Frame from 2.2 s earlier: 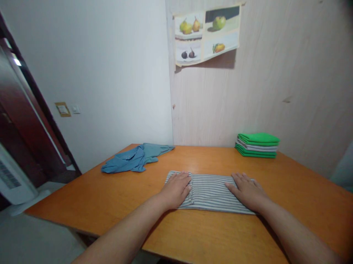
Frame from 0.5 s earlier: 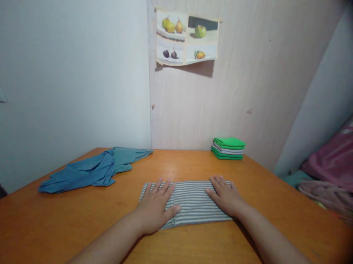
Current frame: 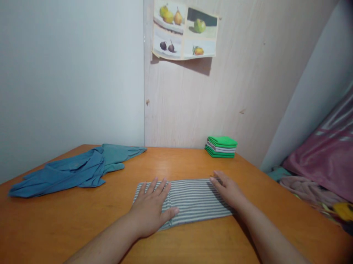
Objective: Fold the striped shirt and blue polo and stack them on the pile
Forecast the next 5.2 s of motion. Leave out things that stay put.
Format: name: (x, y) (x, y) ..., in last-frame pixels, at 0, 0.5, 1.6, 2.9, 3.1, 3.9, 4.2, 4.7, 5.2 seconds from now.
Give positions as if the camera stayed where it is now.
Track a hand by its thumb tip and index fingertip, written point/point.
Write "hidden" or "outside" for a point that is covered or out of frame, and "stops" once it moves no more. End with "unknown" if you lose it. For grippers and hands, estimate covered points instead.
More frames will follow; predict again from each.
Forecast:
gray and white striped shirt: (186, 201) (189, 200) (180, 204) (174, 204) (173, 203) (174, 202) (175, 202) (174, 205) (169, 206)
left hand: (177, 210)/(171, 186) (178, 210)/(171, 186) (180, 211)/(172, 186) (180, 211)/(173, 185) (180, 211)/(172, 185) (182, 208)/(180, 193) (182, 208)/(178, 189) (173, 198)/(175, 190) (162, 188)/(168, 186)
right hand: (212, 179)/(213, 173) (221, 185)/(230, 191) (196, 185)/(194, 177) (185, 189)/(187, 193) (187, 186)/(188, 191) (188, 183)/(190, 189) (184, 186)/(185, 193) (179, 195)/(176, 184) (173, 199)/(172, 185)

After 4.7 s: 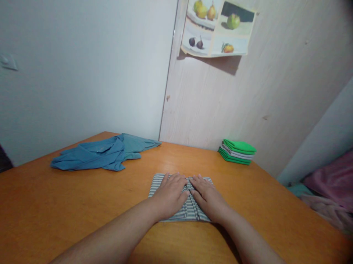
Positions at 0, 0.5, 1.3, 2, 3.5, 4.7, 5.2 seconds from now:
gray and white striped shirt: (188, 200) (183, 199) (187, 201) (186, 210) (178, 211) (174, 205) (180, 204)
left hand: (188, 193)/(189, 186) (178, 182)/(183, 180) (180, 187)/(175, 182) (176, 187)/(172, 183) (176, 172)/(176, 186) (169, 185)/(169, 182) (171, 177)/(172, 171)
right hand: (192, 191)/(189, 180) (187, 195)/(185, 181) (206, 178)/(202, 175) (211, 199)/(218, 199) (197, 192)/(196, 189) (178, 245)/(168, 241) (216, 215)/(211, 209)

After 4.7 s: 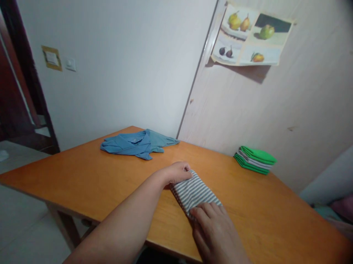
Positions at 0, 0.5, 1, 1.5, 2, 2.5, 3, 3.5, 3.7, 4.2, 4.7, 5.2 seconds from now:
gray and white striped shirt: (195, 195) (200, 195) (200, 194) (193, 190) (198, 194) (199, 193) (198, 192) (200, 198) (204, 199) (202, 196) stops
left hand: (191, 177)/(190, 175) (194, 171)/(193, 166) (195, 183)/(197, 175) (190, 170)/(188, 174) (187, 176)/(191, 171) (190, 179)/(193, 177) (188, 177)/(192, 177) (202, 164)/(203, 166) (206, 181)/(202, 172) (199, 183)/(195, 172) stops
right hand: (199, 226)/(191, 221) (236, 208)/(230, 204) (216, 215)/(211, 204) (187, 203)/(190, 177) (207, 182)/(198, 177) (204, 180)/(197, 174) (192, 203)/(186, 183) (216, 190)/(212, 180) (226, 192)/(220, 186) (235, 204)/(227, 199) (220, 195)/(216, 192) (217, 192)/(216, 195)

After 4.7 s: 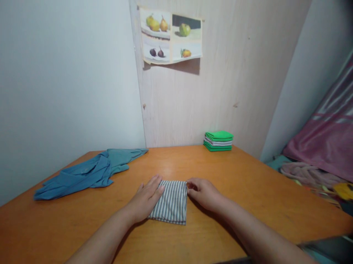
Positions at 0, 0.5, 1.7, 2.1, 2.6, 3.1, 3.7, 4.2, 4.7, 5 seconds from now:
left hand: (163, 189)/(162, 178) (164, 190)/(161, 179) (166, 192)/(163, 179) (167, 192)/(164, 179) (164, 186)/(163, 177) (168, 193)/(167, 179) (169, 202)/(168, 185) (148, 217)/(155, 214) (156, 222)/(157, 221) (167, 222)/(163, 216)
right hand: (189, 191)/(186, 190) (187, 189)/(187, 192) (188, 184)/(184, 181) (172, 216)/(170, 189) (192, 204)/(190, 188) (198, 214)/(194, 206) (200, 215)/(194, 209) (190, 226)/(188, 224) (182, 221)/(181, 223) (180, 221)/(180, 220)

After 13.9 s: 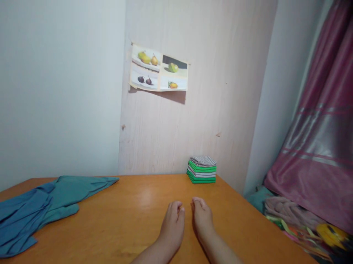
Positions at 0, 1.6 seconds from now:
left hand: (182, 209)/(184, 208) (31, 224)/(21, 215)

